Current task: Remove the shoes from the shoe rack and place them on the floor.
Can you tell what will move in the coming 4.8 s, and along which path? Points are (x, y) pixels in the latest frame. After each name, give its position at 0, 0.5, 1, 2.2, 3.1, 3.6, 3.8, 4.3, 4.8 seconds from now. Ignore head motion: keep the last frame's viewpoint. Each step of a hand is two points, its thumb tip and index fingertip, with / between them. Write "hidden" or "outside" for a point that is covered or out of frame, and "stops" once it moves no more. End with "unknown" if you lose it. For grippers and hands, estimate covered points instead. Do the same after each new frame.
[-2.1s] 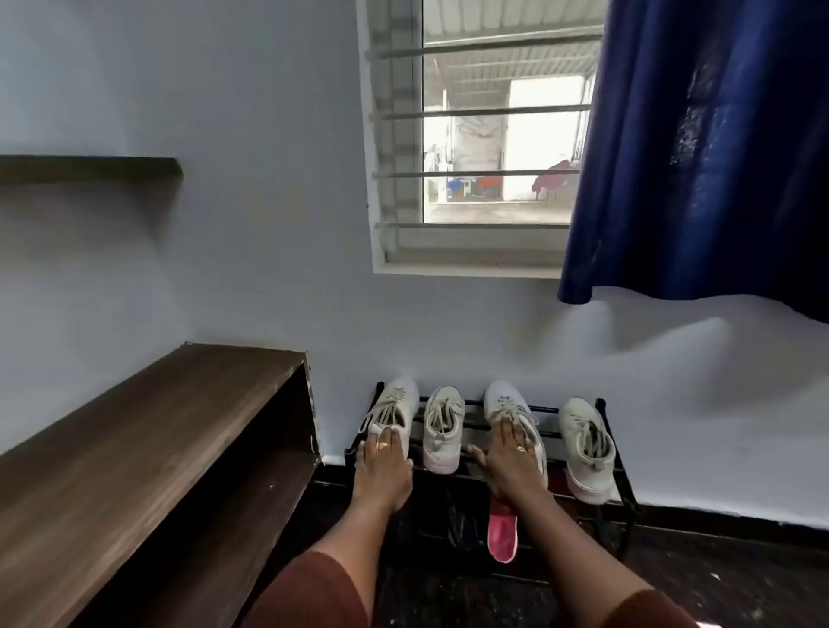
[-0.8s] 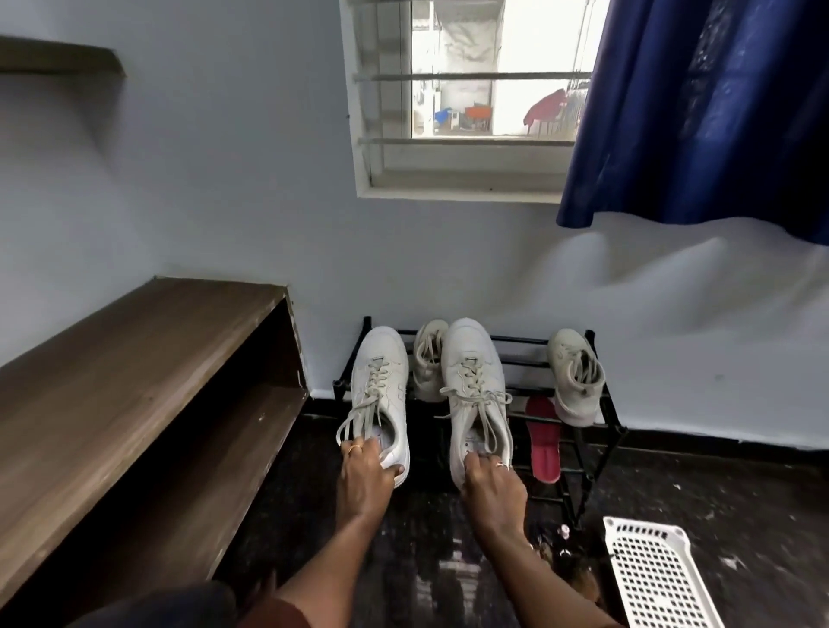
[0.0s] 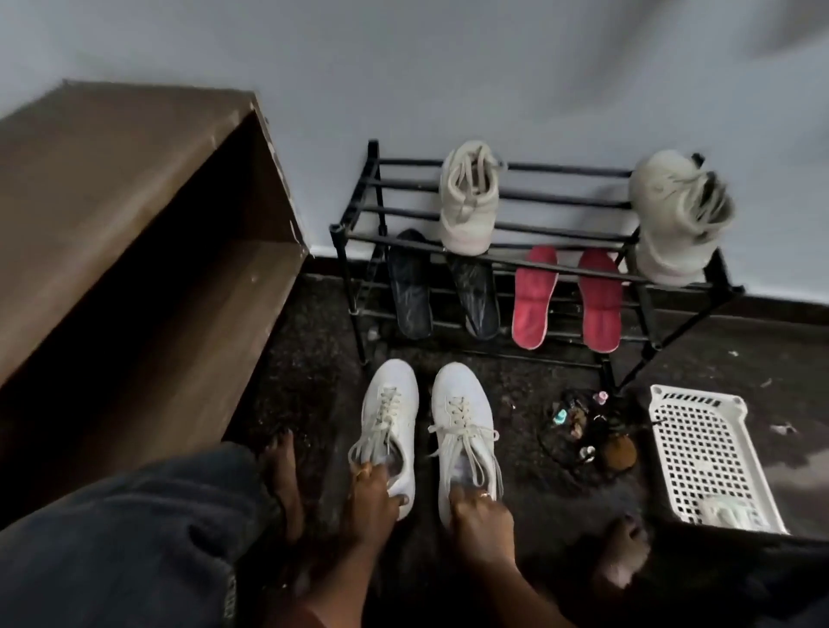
white sneaker: (389, 427) (392, 390) (391, 388) (397, 396) stops
white sneaker: (464, 434) (438, 390) (436, 391) (438, 403) stops
cream sneaker: (469, 197) (469, 197) (469, 197) (474, 181) (523, 246) (520, 402) (500, 445) (495, 428) (492, 397)
cream sneaker: (677, 215) hidden hidden (686, 203) (660, 262) (601, 411) (579, 457) (553, 450) (538, 414)
left hand: (411, 486)/(389, 459) (408, 459)/(387, 440) (382, 436)/(380, 432) (484, 244)/(483, 188) (520, 313)/(505, 290) (525, 530)/(512, 480) (512, 536)/(490, 498) (506, 476)/(484, 453) (493, 441)/(479, 425)
right hand: (453, 556)/(458, 519) (427, 448)/(425, 453) (419, 443)/(419, 428) (641, 271)/(661, 241) (645, 315)/(664, 318) (593, 485)/(609, 487) (581, 521)/(592, 517) (559, 495)/(564, 489) (535, 453)/(547, 459)

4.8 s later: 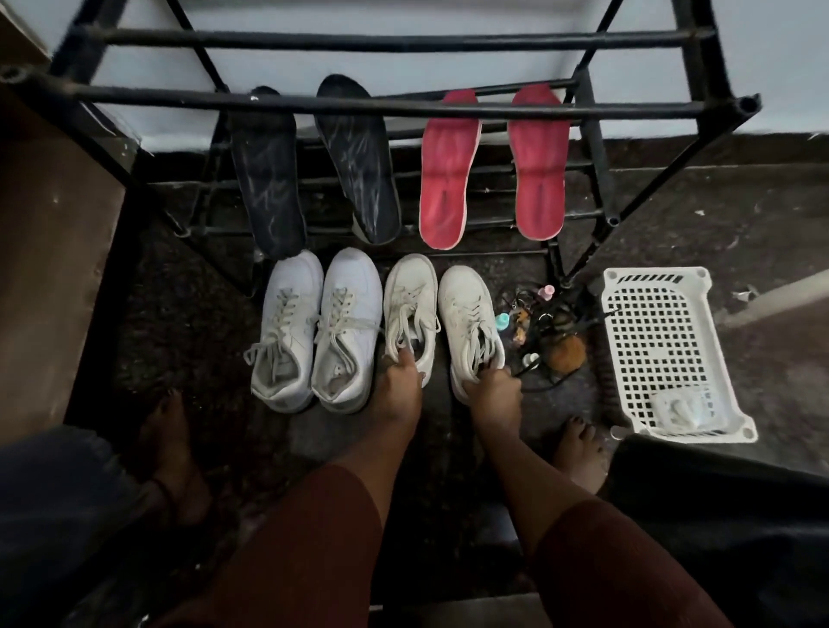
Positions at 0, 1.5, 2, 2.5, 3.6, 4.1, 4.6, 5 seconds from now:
black insole: (268, 175) (266, 154) (266, 197) (236, 380) (284, 461) (281, 469) hidden hidden
black insole: (359, 161) (345, 141) (336, 179) (292, 370) (346, 477) (344, 485) (384, 515) (384, 515)
left hand: (418, 369)/(401, 352) (306, 194)/(233, 182) (308, 255)/(244, 248) (308, 425)/(234, 437) (344, 493)/(272, 509) (330, 488)/(259, 493) (398, 293)/(346, 276) (461, 181)/(395, 158)
right hand: (465, 379)/(481, 381) (343, 212)/(412, 190) (349, 253)/(399, 211) (337, 437)/(379, 381) (392, 575)/(427, 492) (396, 531)/(417, 479) (481, 335)/(503, 321) (506, 196)/(553, 174)

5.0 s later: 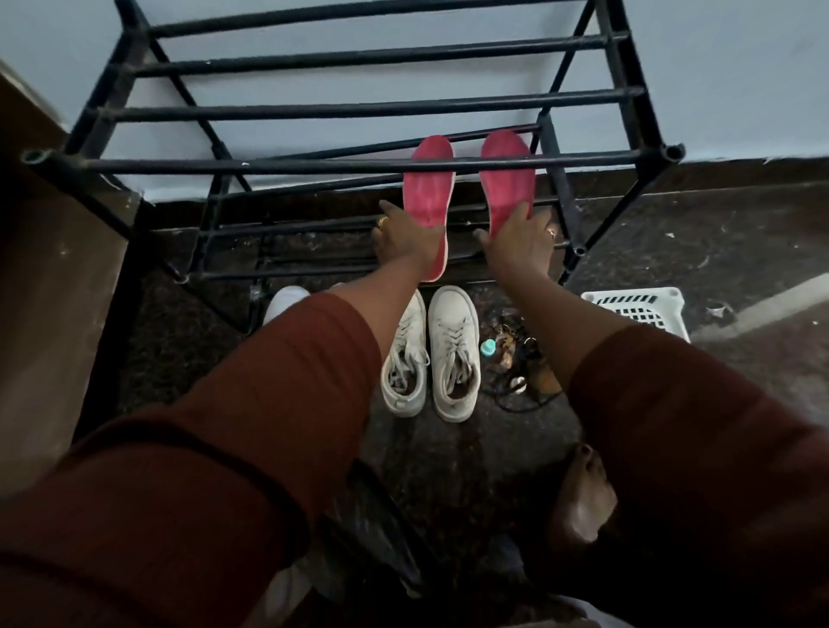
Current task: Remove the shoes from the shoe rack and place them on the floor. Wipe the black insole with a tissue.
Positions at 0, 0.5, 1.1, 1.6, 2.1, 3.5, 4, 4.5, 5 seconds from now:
red insole: (427, 205) (429, 223) (428, 373) (421, 468) (432, 482) (438, 497) stops
red insole: (508, 188) (505, 204) (497, 358) (499, 467) (496, 478) (497, 491) stops
white tissue: (666, 426) (666, 426) (666, 426) (666, 426) (666, 426) (675, 418) (660, 424) (515, 447) (417, 487)
left hand: (438, 221)/(377, 203) (449, 199)/(410, 215) (466, 392)/(395, 371) (455, 492)/(401, 494) (469, 506)/(405, 498) (653, 419)/(657, 403) (653, 413)/(641, 433) (510, 459)/(510, 442) (412, 479)/(419, 485)
right hand: (480, 233)/(522, 212) (496, 247)/(531, 211) (475, 399)/(535, 380) (482, 519)/(529, 496) (476, 522)/(522, 507) (688, 431)/(681, 431) (668, 421)/(658, 419) (533, 457)/(532, 460) (425, 484)/(422, 482)

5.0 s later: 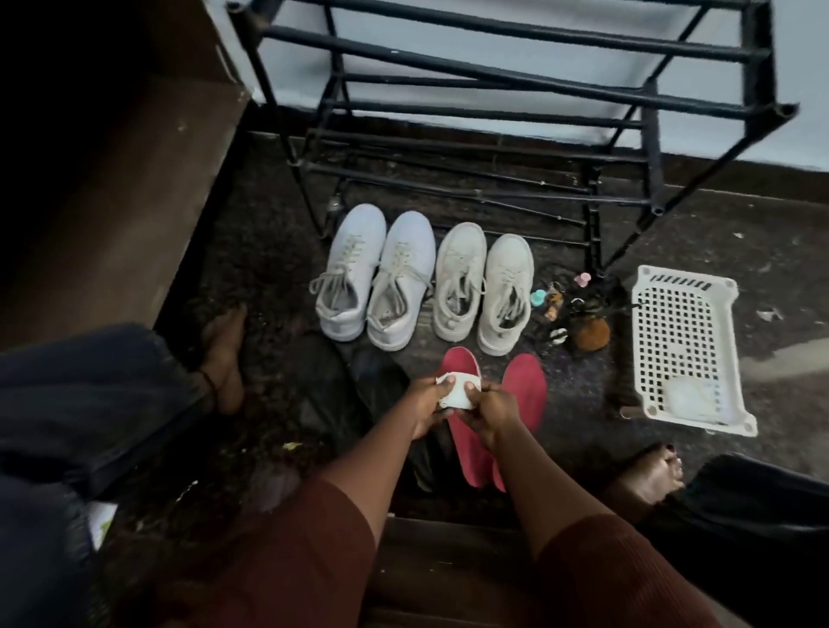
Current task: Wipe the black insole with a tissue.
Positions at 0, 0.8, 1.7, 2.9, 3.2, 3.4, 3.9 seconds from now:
black insole: (333, 395) (333, 395) (335, 371) (384, 330) (391, 315) (382, 329) (392, 323)
white tissue: (457, 390) (416, 409) (383, 376) (368, 447) (344, 408) (350, 465) (359, 447)
left hand: (453, 383)/(459, 389) (344, 421)/(317, 432) (325, 377)/(343, 375) (365, 332)/(432, 323) (359, 319)/(433, 326) (358, 329)/(426, 321) (361, 320)/(424, 326)
right hand: (464, 389)/(463, 386) (428, 395)/(419, 400) (377, 381)/(382, 366) (419, 427)/(364, 414) (373, 431)/(346, 407) (387, 485)/(360, 472) (398, 462)/(360, 446)

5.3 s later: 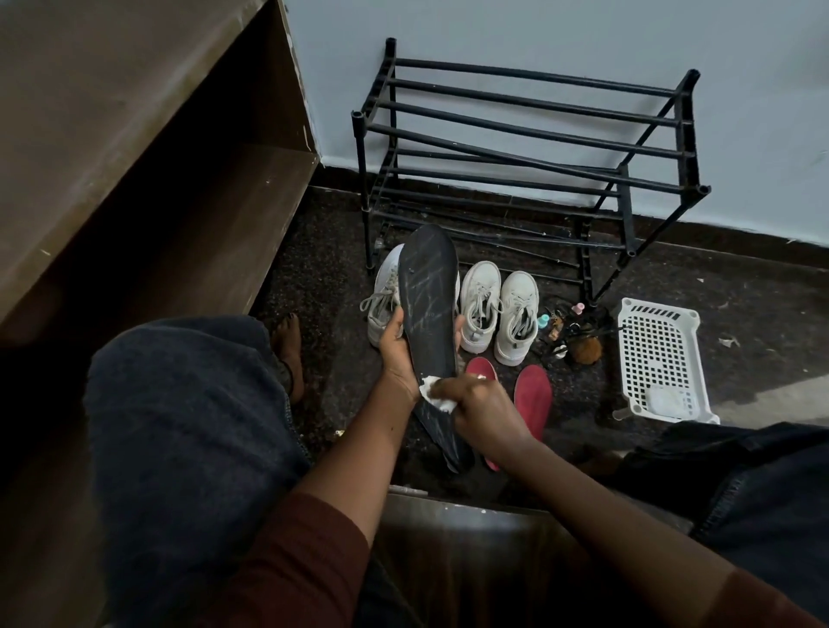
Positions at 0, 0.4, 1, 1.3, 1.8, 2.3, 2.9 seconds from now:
black insole: (429, 311) (445, 310) (476, 275) (475, 255) (480, 267) (479, 264) (480, 273)
white tissue: (437, 392) (438, 342) (456, 272) (452, 309) (489, 236) (478, 258) (455, 270)
left hand: (405, 307)/(454, 314) (418, 313)/(457, 321) (437, 270)/(490, 278) (422, 242)/(498, 253) (437, 222)/(502, 240) (458, 226)/(516, 234) (445, 239)/(488, 249)
right hand: (458, 403)/(428, 392) (449, 355)/(438, 345) (473, 285)/(450, 274) (476, 335)/(455, 326) (491, 242)/(488, 222) (480, 238)/(476, 209) (472, 292)/(464, 296)

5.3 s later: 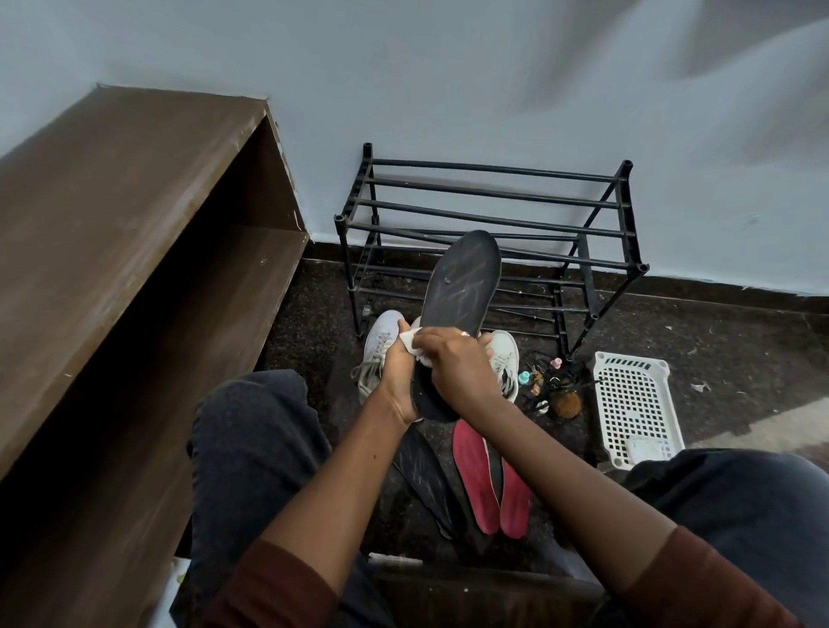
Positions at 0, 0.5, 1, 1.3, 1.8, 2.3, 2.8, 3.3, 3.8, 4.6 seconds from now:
black insole: hidden hidden (430, 324) (425, 309) (405, 305) (400, 311) (415, 299) (418, 319) (426, 315) (419, 320)
white tissue: hidden (426, 360) (416, 398) (438, 362) (443, 351) (436, 378) (443, 330) (447, 385) (448, 341) (450, 381)

